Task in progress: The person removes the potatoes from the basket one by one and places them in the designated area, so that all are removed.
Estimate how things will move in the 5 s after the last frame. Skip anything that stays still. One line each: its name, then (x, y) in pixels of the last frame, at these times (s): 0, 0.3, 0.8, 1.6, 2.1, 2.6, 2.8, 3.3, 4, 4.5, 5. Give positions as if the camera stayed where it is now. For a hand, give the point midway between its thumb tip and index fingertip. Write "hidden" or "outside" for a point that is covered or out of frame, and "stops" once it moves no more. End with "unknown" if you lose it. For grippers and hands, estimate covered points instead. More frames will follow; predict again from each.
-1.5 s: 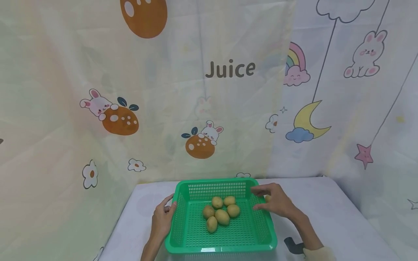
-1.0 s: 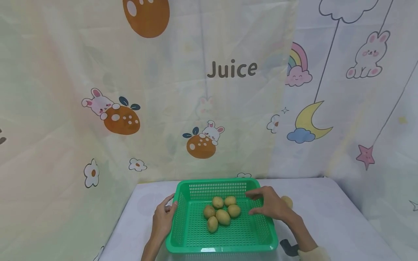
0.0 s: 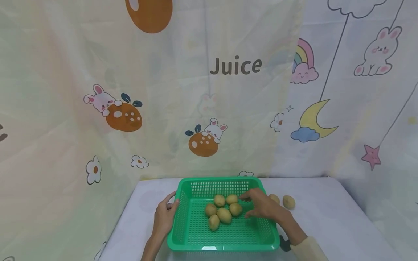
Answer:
right hand: (243, 210) (241, 210) (241, 211) (239, 213) (241, 216) (241, 215) (242, 215) (240, 218) (241, 218) (238, 214) (240, 211)

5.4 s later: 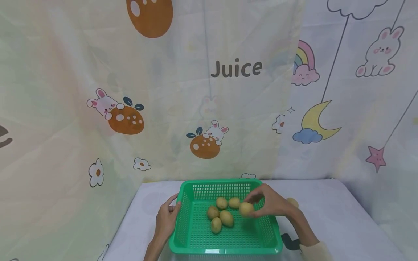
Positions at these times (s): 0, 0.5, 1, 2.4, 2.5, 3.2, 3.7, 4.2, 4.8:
yellow potato: (246, 210) (253, 208) (259, 207) (266, 205) (266, 205) (276, 204) (283, 205) (288, 209) (292, 214)
right hand: (248, 212) (254, 211) (262, 210) (268, 207) (269, 206) (278, 206) (286, 207) (290, 210) (294, 215)

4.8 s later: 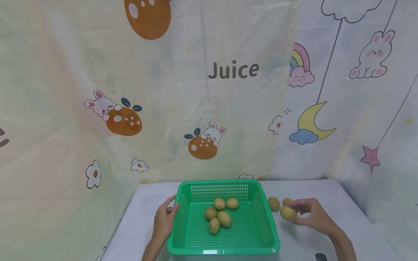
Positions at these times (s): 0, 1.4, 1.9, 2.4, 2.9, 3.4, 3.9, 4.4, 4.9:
yellow potato: (289, 213) (281, 220) (280, 220) (279, 220) (279, 220) (279, 219) (279, 218) stops
right hand: (291, 214) (283, 222) (281, 221) stops

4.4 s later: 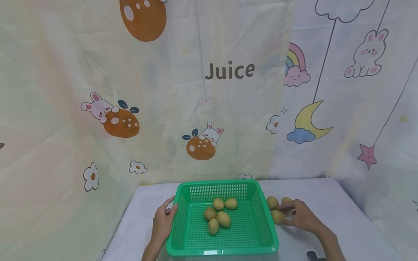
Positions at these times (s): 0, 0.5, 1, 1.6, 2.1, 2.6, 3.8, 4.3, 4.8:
right hand: (280, 219) (280, 218) (281, 218) (282, 216) (283, 210) (279, 203) (256, 191) (243, 189) (234, 193)

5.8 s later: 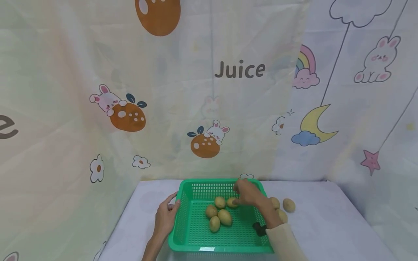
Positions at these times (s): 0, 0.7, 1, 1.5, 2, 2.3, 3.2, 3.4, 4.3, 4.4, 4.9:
yellow potato: (233, 202) (232, 202) (233, 202) (232, 202) (232, 203) (232, 204) (233, 197) (236, 196) (246, 195) (250, 195) (263, 196)
right hand: (237, 200) (236, 203) (238, 202) (237, 201) (236, 204) (237, 204) (238, 199) (239, 199) (249, 198) (252, 198) (266, 197)

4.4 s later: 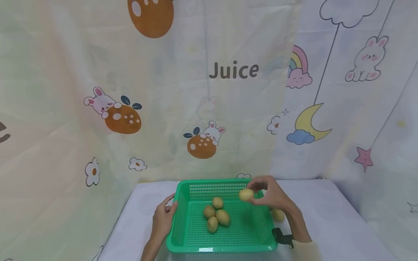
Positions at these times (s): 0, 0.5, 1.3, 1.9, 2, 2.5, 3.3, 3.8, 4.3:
yellow potato: (246, 194) (259, 195) (273, 204) (280, 209) (282, 210) (287, 211) (294, 213) (295, 215) (294, 217)
right hand: (249, 197) (262, 196) (277, 204) (284, 209) (285, 209) (291, 210) (298, 213) (299, 216) (299, 218)

